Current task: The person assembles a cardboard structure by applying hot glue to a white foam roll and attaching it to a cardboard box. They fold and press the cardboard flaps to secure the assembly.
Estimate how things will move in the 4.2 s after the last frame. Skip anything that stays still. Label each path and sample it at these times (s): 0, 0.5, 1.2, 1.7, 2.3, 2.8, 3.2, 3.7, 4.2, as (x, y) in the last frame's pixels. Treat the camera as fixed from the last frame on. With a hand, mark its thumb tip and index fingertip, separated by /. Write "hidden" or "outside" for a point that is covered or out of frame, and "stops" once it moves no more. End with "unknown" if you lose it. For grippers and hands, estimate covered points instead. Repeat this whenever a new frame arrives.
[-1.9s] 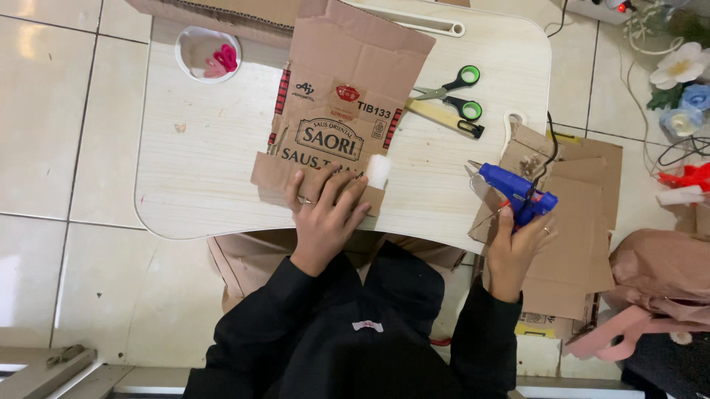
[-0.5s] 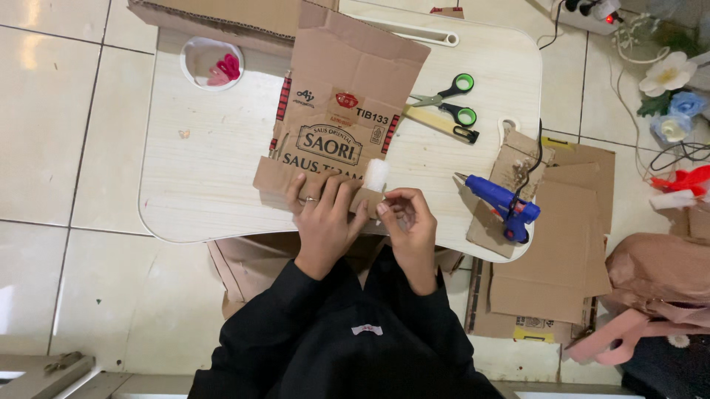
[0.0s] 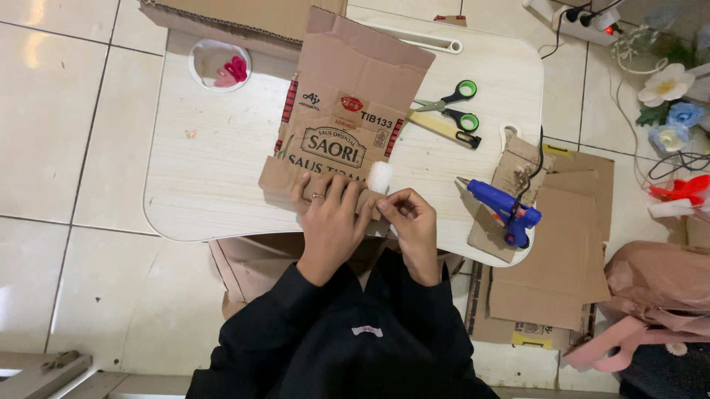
right hand: (377, 199)/(385, 206) (377, 200)/(382, 208) (377, 200)/(381, 207) (378, 198)/(386, 196) (373, 204)/(385, 198) (373, 202)/(387, 198) (378, 192)/(382, 199) (370, 204)/(383, 200) (401, 186)/(398, 183)

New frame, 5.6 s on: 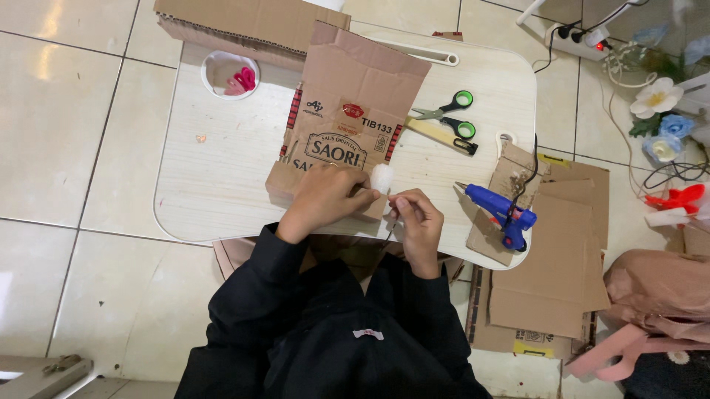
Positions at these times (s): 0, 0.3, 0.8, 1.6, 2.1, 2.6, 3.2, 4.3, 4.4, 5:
SAORI printed cardboard box with white foam roll: (337, 140) (337, 140) (340, 141) (343, 149) (343, 162) (332, 175) (330, 175) (331, 176) (332, 176) (338, 176)
thin cardboard sliver: (393, 223) (393, 229) hidden hidden (411, 172) (411, 172) (411, 172) (411, 172) (411, 172) hidden
left hand: (375, 193)/(365, 194) (373, 193)/(365, 190) (375, 196)/(367, 186) (373, 200)/(366, 186) (371, 191)/(364, 193) (343, 218)/(338, 215) (298, 210)/(281, 182) (295, 189)/(287, 157) (279, 167)/(285, 162) (294, 173)/(292, 166)
right hand: (399, 197)/(391, 198) (387, 203)/(395, 203) (401, 140)/(425, 106) (401, 175)/(398, 167) (403, 194)/(403, 186) (386, 205)/(382, 194) (364, 226)/(382, 193) (355, 233)/(376, 186) (355, 234)/(378, 186) (373, 216)/(390, 216)

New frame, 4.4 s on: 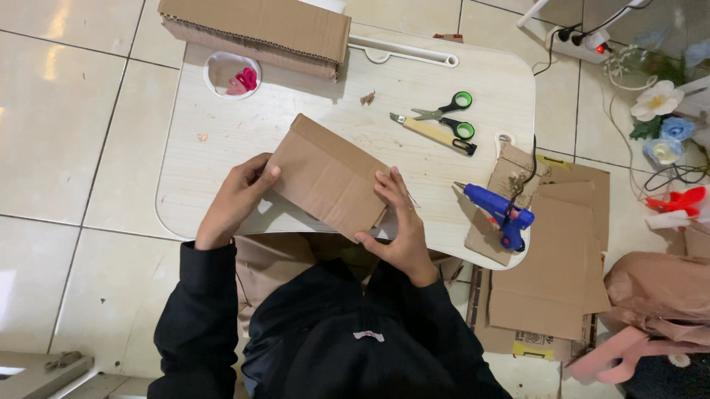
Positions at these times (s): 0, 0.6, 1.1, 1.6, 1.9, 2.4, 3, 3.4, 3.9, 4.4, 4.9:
left hand: (278, 168)/(284, 163) (292, 174)/(290, 167) (291, 166)/(293, 172) (292, 171)/(291, 166) (294, 173)/(264, 128) (356, 230)/(384, 147) (363, 242)/(383, 158) (357, 227)/(382, 160) (358, 222)/(390, 174) stops
right hand: (352, 235)/(375, 187) (370, 218)/(387, 218) (373, 218)/(385, 213) (374, 217)/(389, 211) (370, 221)/(391, 209) (372, 226)/(387, 208) (371, 218)/(398, 181) (370, 217)/(395, 181) (377, 211)/(386, 174) (374, 220)/(386, 178) (364, 228)/(397, 165)

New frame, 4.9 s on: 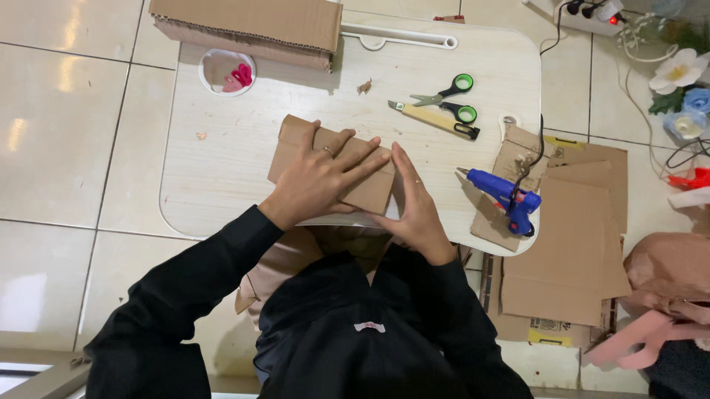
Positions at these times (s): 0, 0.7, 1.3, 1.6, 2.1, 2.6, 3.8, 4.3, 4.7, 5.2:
SAORI printed cardboard box with white foam roll: (332, 166) (334, 166) (336, 166) (340, 163) (349, 164) (345, 164) (338, 166) (337, 168) (349, 139) (336, 138)
left hand: (361, 208)/(387, 158) (361, 207)/(391, 157) (369, 207)/(390, 154) (369, 207)/(395, 155) (377, 205)/(399, 160) (369, 207)/(399, 160) (369, 208)/(390, 169) (377, 237)/(394, 162) (364, 161)/(391, 146) (388, 199)/(380, 160)
right hand: (362, 217)/(392, 151) (361, 212)/(392, 149) (363, 212)/(391, 149) (373, 210)/(399, 187) (375, 205)/(398, 178) (376, 193)/(402, 157) (400, 184)/(405, 155) (399, 197)/(408, 162) (496, 232)/(541, 240) (481, 201)/(517, 197)

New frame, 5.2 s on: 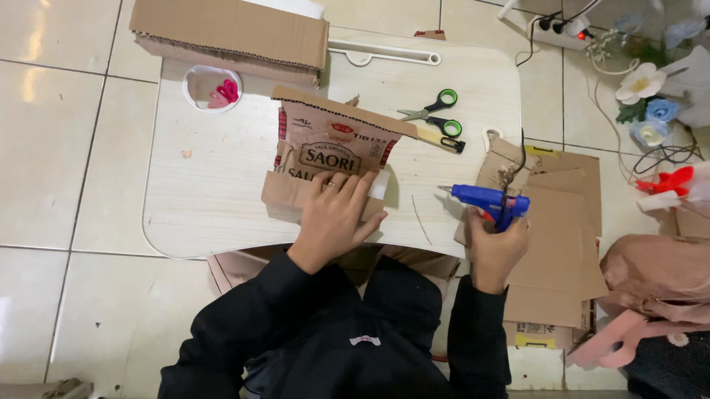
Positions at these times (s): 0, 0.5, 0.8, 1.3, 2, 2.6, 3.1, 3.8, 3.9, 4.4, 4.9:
blue hot glue gun: (491, 202) (459, 188) (450, 189) (442, 194) (444, 171) (439, 182) (448, 174) (451, 171) (450, 168) (440, 206) (436, 201)
left hand: (383, 214)/(374, 175) (375, 203)/(368, 159) (376, 209)/(367, 157) (378, 211)/(366, 159) (376, 216)/(362, 179) (376, 217)/(363, 180) (376, 217)/(362, 180) (374, 216)/(363, 180) (374, 217)/(362, 179) (361, 201)/(357, 187) (355, 199)/(359, 180)
right hand: (471, 211)/(505, 208) (443, 205)/(471, 192) (437, 207)/(466, 189) (442, 211)/(456, 192) (446, 194)/(459, 174) (447, 203)/(455, 180) (449, 197)/(459, 181) (447, 193)/(462, 181) (448, 190)/(460, 178) (437, 219)/(450, 204) (437, 216)/(445, 196)

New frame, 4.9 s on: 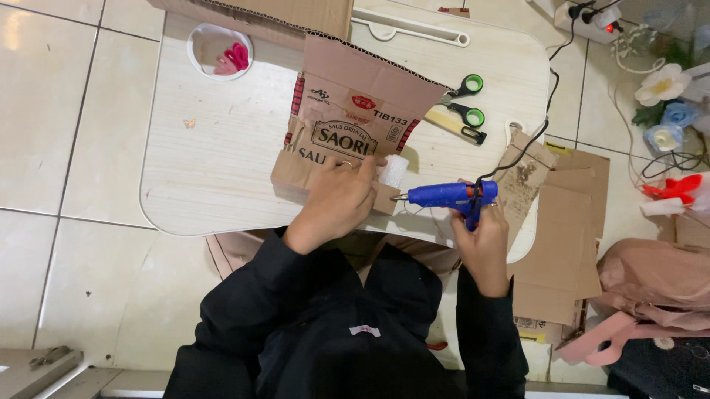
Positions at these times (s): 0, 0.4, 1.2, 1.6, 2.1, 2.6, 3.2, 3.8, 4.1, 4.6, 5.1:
blue hot glue gun: (454, 196) (445, 203) (447, 200) (456, 196) (461, 196) (460, 198) (465, 170) (474, 203) (504, 217) (455, 237) (451, 242)
SAORI printed cardboard box with white foam roll: (346, 133) (346, 133) (346, 132) (347, 132) (347, 132) (346, 133) (346, 133) (349, 133) (358, 147) (371, 165) (373, 162)
left hand: (369, 188)/(375, 168) (372, 185)/(377, 164) (373, 183)/(376, 166) (371, 185)/(377, 165) (370, 184)/(379, 164) (368, 186)/(379, 165) (369, 186)/(378, 165) (311, 187)/(294, 169) (338, 223)/(312, 221) (399, 237)/(380, 233) (396, 233)/(379, 232)
right hand: (452, 212)/(463, 191) (450, 218)/(452, 192) (454, 216)/(456, 189) (460, 213)/(466, 185) (459, 212)/(469, 190) (461, 215)/(474, 194) (456, 192)/(474, 192) (450, 219)/(472, 227) (474, 227)/(496, 235) (443, 249)/(460, 260) (438, 247)/(454, 247)

